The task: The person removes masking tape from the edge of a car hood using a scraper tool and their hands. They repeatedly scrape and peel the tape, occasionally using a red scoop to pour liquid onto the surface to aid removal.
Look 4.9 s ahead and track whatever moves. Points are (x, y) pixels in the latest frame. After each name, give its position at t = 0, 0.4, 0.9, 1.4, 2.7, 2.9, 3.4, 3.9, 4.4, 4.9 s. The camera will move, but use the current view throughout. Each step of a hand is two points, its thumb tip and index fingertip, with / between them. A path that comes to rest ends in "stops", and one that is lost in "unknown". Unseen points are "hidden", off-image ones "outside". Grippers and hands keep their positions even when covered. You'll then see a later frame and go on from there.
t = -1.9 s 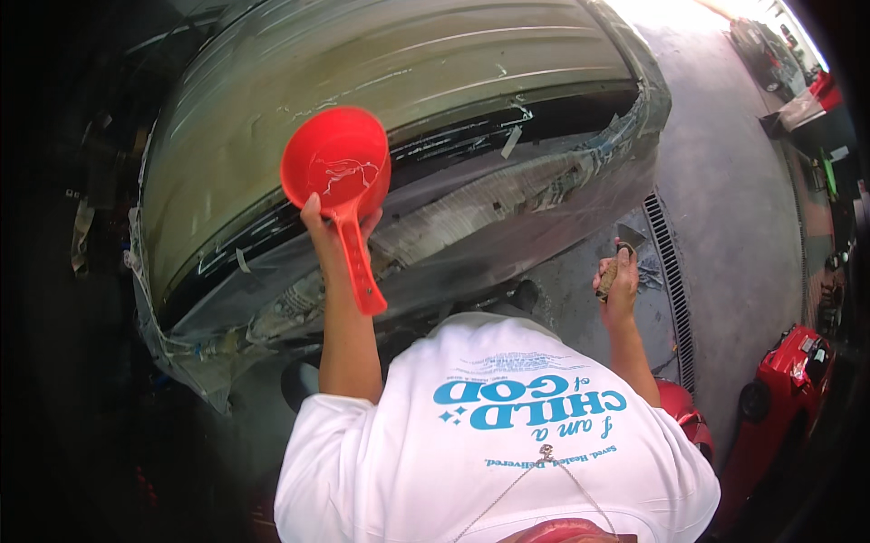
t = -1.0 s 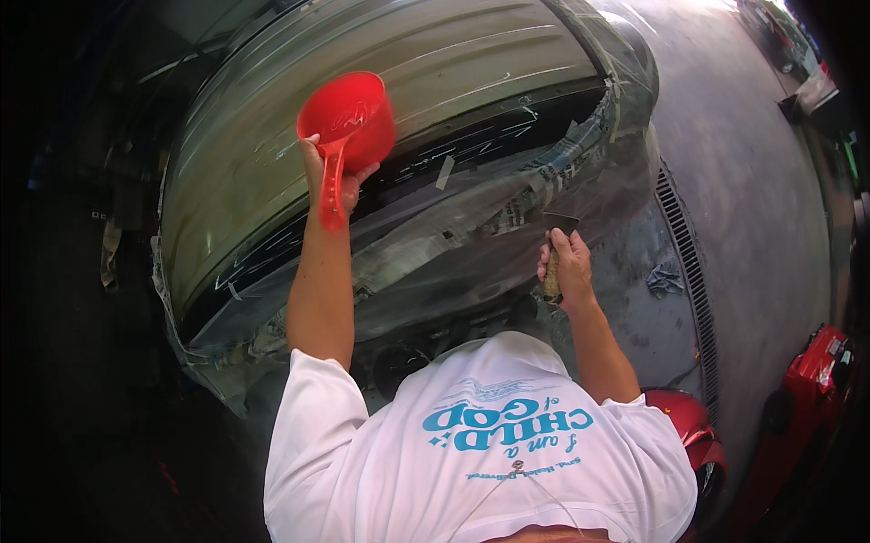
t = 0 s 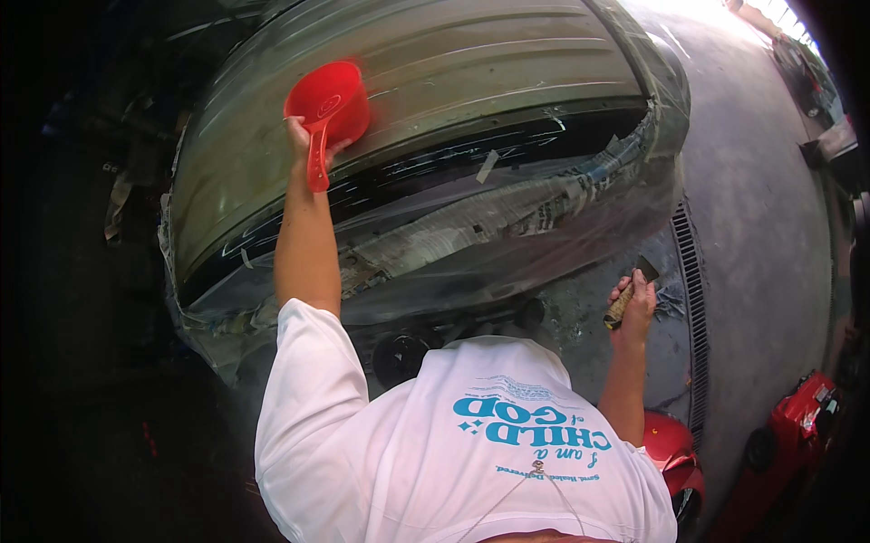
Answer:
red plastic scoop: (328, 110) (305, 126) stops
metal scraper with wooden handle: (631, 292) (626, 307) (623, 314) (642, 339) (672, 219) (681, 169) (649, 116) (650, 111) (642, 108) (642, 102)
left hand: (300, 112)/(314, 102) (275, 129)/(277, 136) (474, 70)/(471, 64) (488, 67)/(484, 62) (467, 123)/(443, 95) (458, 127)/(436, 98) (451, 130)/(432, 100) (451, 134)/(432, 102) (438, 140)/(423, 107) unknown
right hand: (640, 269)/(636, 276) (633, 288)/(631, 293) (631, 300)/(628, 302) (649, 326)/(648, 327) (675, 232)/(675, 221) (681, 174)/(678, 169) (645, 114)/(655, 112) (647, 111)/(652, 111) (642, 113)/(646, 108) (644, 108)/(649, 103)

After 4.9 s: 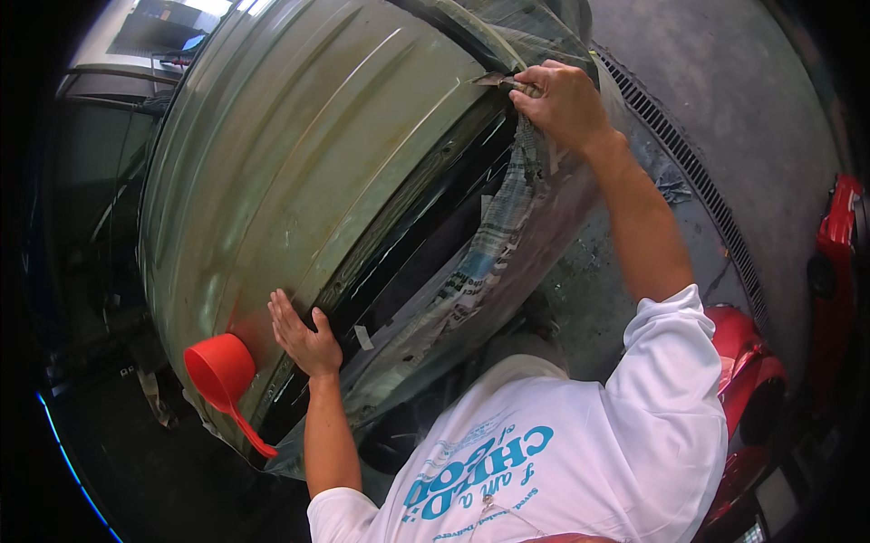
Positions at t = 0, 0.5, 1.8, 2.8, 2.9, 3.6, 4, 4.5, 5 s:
metal scraper with wooden handle: (508, 83) (507, 85) (502, 79) (455, 33) (467, 46) (435, 18) (426, 16) (436, 20) (434, 16)
right hand: (515, 92)/(521, 75) (512, 92)/(518, 74) (514, 86)/(520, 69) (467, 46)/(472, 33) (474, 54)/(480, 38) (442, 24)/(447, 13) (439, 24)/(442, 11) (443, 27)/(448, 17) (437, 23)/(442, 11)

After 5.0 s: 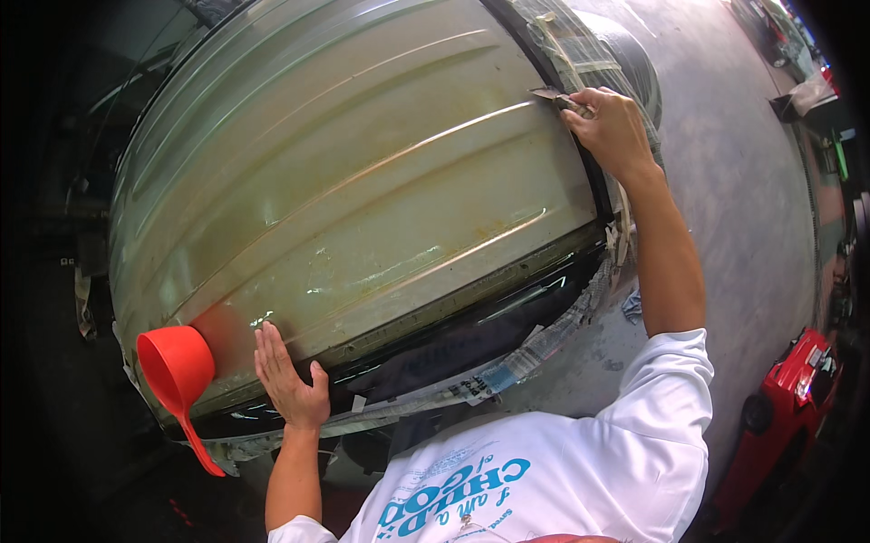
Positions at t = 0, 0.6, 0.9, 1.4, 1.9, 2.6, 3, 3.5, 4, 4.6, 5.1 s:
metal scraper with wooden handle: (564, 99) (539, 55) (531, 39) (526, 44) (511, 20) (504, 9) (505, 15) (511, 20) (503, 5) (519, 31) (509, 18)
right hand: (566, 111)/(572, 97) (542, 65)/(549, 54) (533, 51)/(540, 42) (531, 48)/(534, 39) (520, 31)/(526, 24) (513, 17)/(519, 11) (508, 16)/(513, 10) (517, 28)/(521, 18) (507, 14)/(511, 7) (526, 38)/(529, 29) (510, 22)/(516, 20)

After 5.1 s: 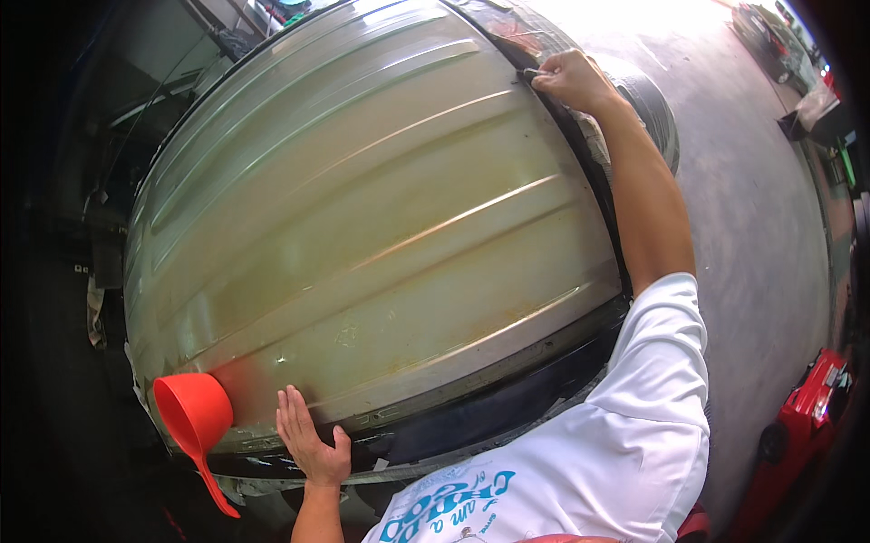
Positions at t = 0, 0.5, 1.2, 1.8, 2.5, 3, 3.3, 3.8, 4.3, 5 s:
metal scraper with wooden handle: (536, 73) (538, 70) (531, 59) (579, 133) (629, 255) (607, 298) (555, 303) (580, 321) (598, 347) (594, 343)
left hand: (335, 431)/(294, 390) (337, 432)/(297, 390) (337, 430)/(297, 389) (331, 421)/(295, 383) (328, 407)/(294, 372) (317, 403)/(280, 370) (307, 404)/(275, 367) (309, 410)/(275, 372) (480, 117)/(469, 74) (524, 108)/(508, 71)
right hand: (537, 78)/(542, 75) (540, 77)/(548, 76) (532, 68)/(539, 64) (584, 146)/(591, 131) (637, 272)/(641, 249) (594, 328)/(617, 295) (548, 330)/(571, 300) (565, 340)/(600, 330) (579, 358)/(609, 340) (578, 353)/(611, 338)

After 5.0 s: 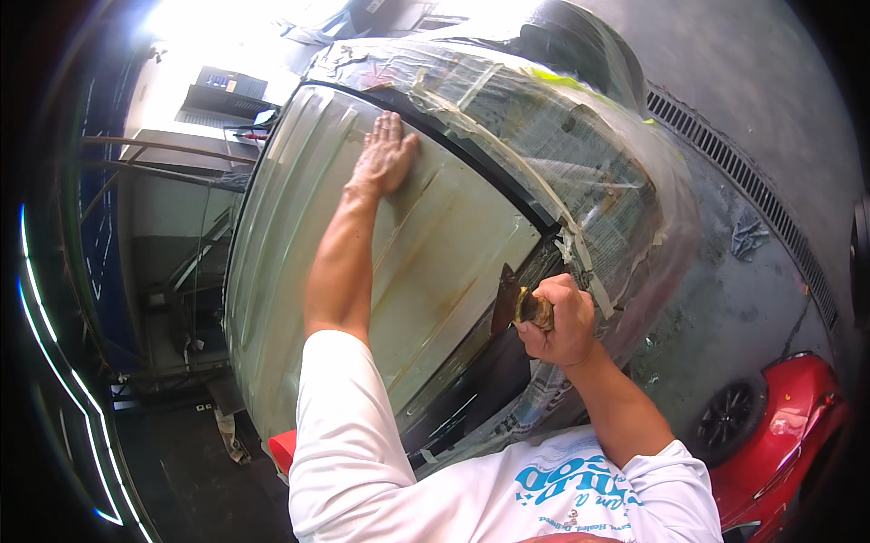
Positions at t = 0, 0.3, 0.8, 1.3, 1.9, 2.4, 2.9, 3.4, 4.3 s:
metal scraper with wooden handle: (521, 304) (519, 297) (519, 303) (520, 299) (518, 292) (521, 286) (522, 289) (520, 289) (520, 299)
left hand: (414, 135)/(392, 114) (431, 170)/(419, 132) (372, 144)/(368, 115) (426, 152)/(409, 126) (466, 238)/(449, 191) (486, 225)/(466, 176) (496, 218)/(477, 166) (459, 223)/(440, 180) (413, 115)/(385, 107)

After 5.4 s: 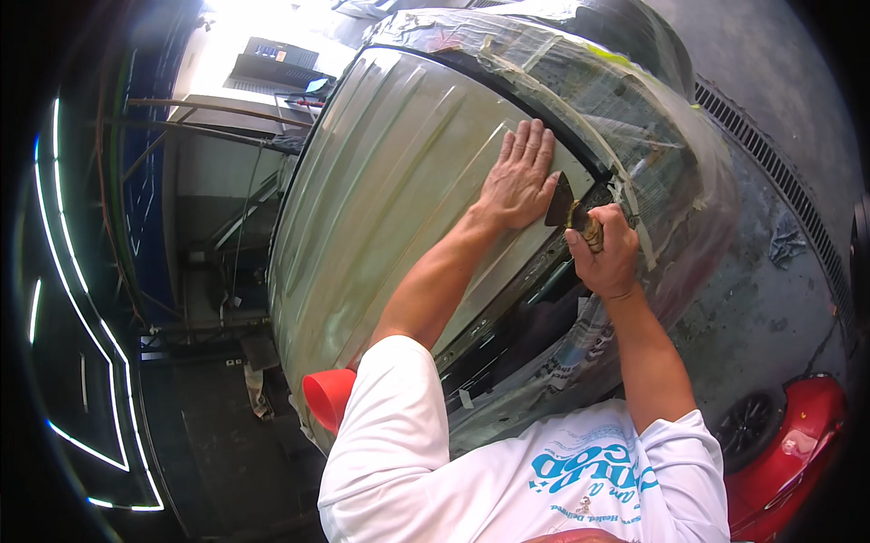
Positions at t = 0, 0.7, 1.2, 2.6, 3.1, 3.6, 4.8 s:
metal scraper with wooden handle: (574, 213) (570, 204) (573, 206) (599, 150) (611, 166) (604, 158) (598, 151)
left hand: (558, 174)/(545, 128) (569, 165)/(552, 121) (580, 236)/(594, 196) (554, 221)/(541, 180) (559, 220)/(544, 177) unknown
right hand: (563, 230)/(588, 215) (563, 222)/(590, 209) (566, 222)/(590, 207) (595, 156)/(607, 146) (609, 177)/(614, 164) (603, 170)/(614, 164) (599, 165)/(603, 146)

